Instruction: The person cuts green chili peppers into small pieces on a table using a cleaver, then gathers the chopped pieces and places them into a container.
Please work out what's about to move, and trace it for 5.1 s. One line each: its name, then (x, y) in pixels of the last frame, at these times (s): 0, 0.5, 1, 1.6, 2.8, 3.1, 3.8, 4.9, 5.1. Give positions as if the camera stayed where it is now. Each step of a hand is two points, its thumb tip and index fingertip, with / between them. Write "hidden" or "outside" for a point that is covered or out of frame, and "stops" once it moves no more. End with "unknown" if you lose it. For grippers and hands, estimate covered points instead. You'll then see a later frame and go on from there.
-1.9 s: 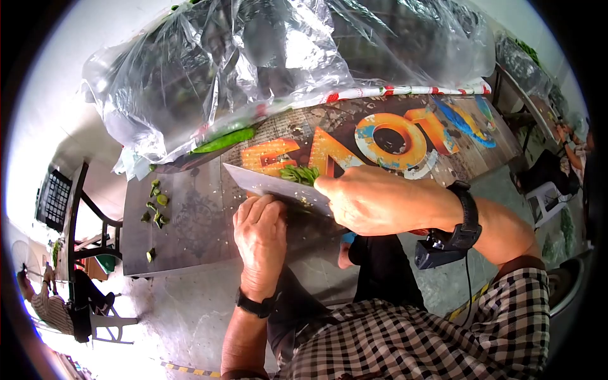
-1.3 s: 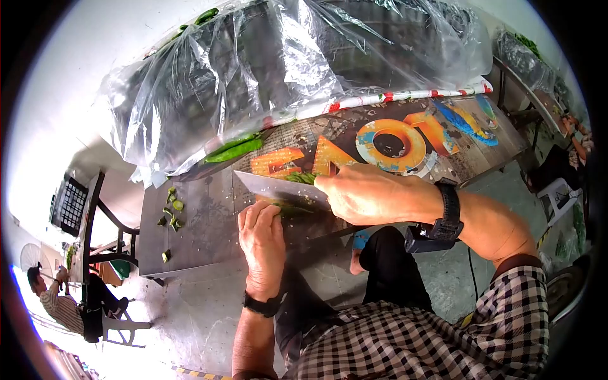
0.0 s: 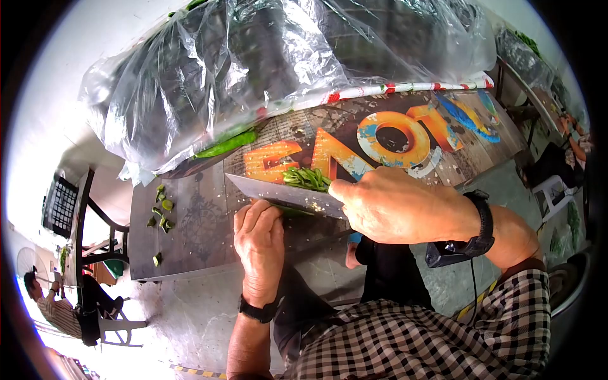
steel cleaver: (288, 196) (277, 195) (269, 189) (285, 202) (286, 200) (276, 198) (289, 195) (263, 194) (282, 198)
right hand: (351, 213)/(360, 208) (336, 220)/(341, 208) (313, 206)/(319, 202) (341, 221)/(345, 213) (350, 216)/(356, 208) (336, 214)/(339, 205) (350, 209)/(352, 197) (310, 207)/(316, 200) (338, 209)/(345, 204)

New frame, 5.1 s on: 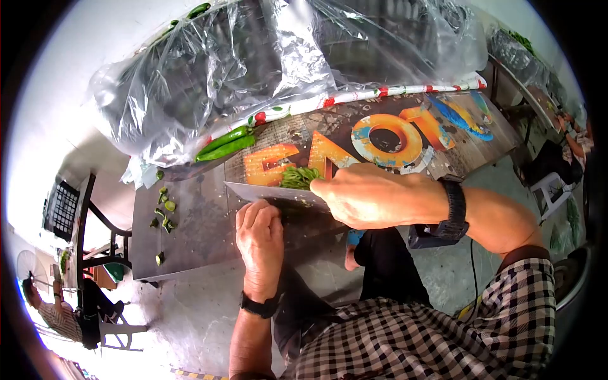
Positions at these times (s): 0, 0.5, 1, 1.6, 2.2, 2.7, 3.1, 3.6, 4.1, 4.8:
steel cleaver: (280, 195) (288, 186) (281, 193) (271, 192) (267, 194) (281, 193) (287, 182) (289, 186) (289, 195) (294, 196)
left hand: (275, 218)/(276, 213) (275, 216)/(275, 212) (274, 218)/(274, 213) (273, 219)/(274, 213) (272, 221)/(274, 215) (274, 216)/(275, 212) (267, 221)/(264, 208) (275, 218)/(277, 215) stops
right hand: (332, 204)/(339, 200) (343, 198)/(350, 195) (341, 209)/(352, 204) (322, 211)/(327, 202) (318, 207)/(323, 201) (338, 204)/(345, 197) (338, 191)/(344, 186) (346, 196)/(354, 195) (352, 212)/(356, 202) (351, 222)/(358, 205)

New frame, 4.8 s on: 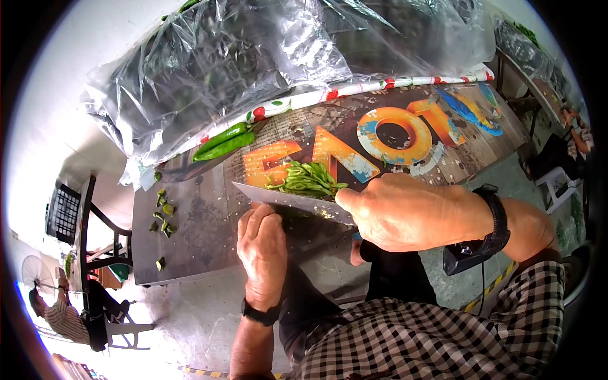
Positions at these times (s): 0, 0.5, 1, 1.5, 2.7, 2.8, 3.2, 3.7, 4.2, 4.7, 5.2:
steel cleaver: (296, 202) (265, 194) (303, 198) (297, 202) (277, 200) (270, 199) (301, 183) (292, 205) (289, 203) (284, 200) (299, 178)
right hand: (359, 230)/(366, 212) (320, 212)/(327, 205) (367, 213)/(374, 209) (363, 216)/(371, 211) (333, 213)/(339, 207) (327, 210)/(330, 204) (362, 198)/(366, 193) (358, 220)/(364, 211) (352, 220)/(355, 213) (349, 212)/(349, 202) (359, 191)/(366, 186)

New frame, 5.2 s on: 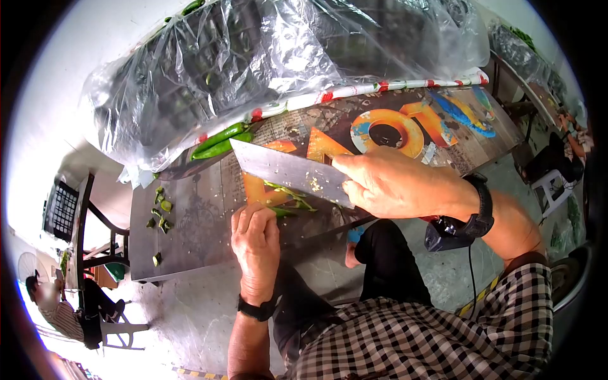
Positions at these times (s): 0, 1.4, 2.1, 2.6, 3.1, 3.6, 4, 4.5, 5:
steel cleaver: (293, 173) (273, 195) (257, 196) (286, 186) (271, 199) (247, 196) (239, 197) (244, 198) (270, 194)
cut green chili pepper: (282, 212) (277, 211) (279, 211) (274, 214) (273, 215) (273, 215) stops
left hand: (271, 219)/(271, 215) (270, 221)/(270, 215) (269, 222)/(271, 214) (262, 223)/(264, 217) (263, 225)/(266, 220) (260, 225)/(263, 219) (261, 225)/(263, 219) (262, 228)/(262, 220) (262, 222)/(261, 218)
right hand: (349, 186)/(356, 181) (337, 208)/(338, 199) (312, 208)/(314, 200) (346, 199)/(352, 195) (336, 220)/(337, 205) (306, 218)/(312, 210) (293, 216)/(297, 206) (301, 215)/(302, 204) (331, 207)/(335, 200)

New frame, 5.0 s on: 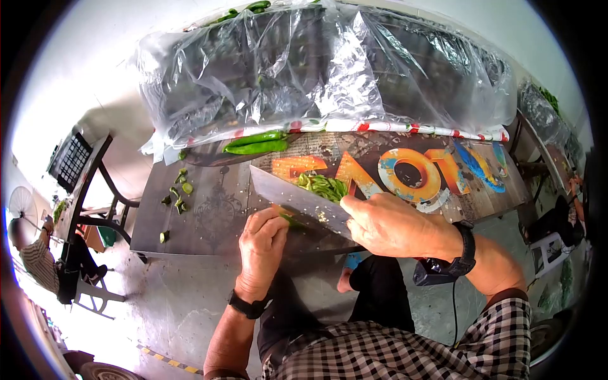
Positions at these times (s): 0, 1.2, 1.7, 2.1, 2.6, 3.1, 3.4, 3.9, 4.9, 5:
steel cleaver: (304, 201) (276, 203) (268, 201) (272, 204) (307, 202) (299, 204) (295, 211) (284, 208) (309, 195) (303, 195)
right hand: (355, 225)/(360, 220) (327, 226)/(332, 219) (319, 226)/(323, 219) (322, 227)/(324, 218) (357, 225)/(361, 216) (349, 235)/(356, 224) (347, 243)/(355, 230) (340, 232)/(346, 225) (357, 215)/(364, 214) (352, 218)/(358, 217)

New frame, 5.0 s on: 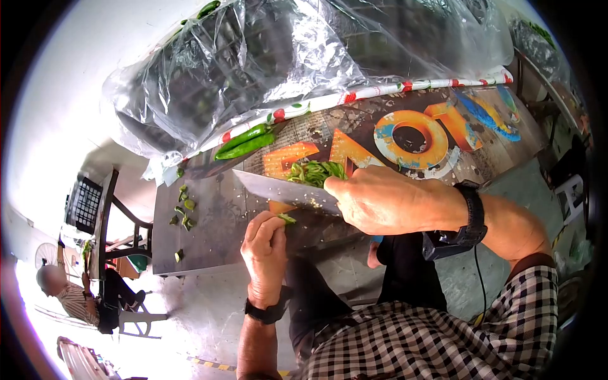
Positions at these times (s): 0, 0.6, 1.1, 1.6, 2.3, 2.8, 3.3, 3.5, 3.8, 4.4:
steel cleaver: (288, 192) (287, 204) (270, 204) (291, 197) (290, 202) (265, 200) (289, 204) (281, 209) (283, 207) (288, 211)
right hand: (346, 205)/(354, 203) (346, 222)/(349, 213) (323, 224)/(331, 216) (347, 212)/(348, 204) (345, 216)/(352, 208) (320, 214)/(326, 207) (345, 214)/(350, 212) (336, 222)/(338, 216) (342, 216)/(344, 211) (346, 231)/(354, 224)

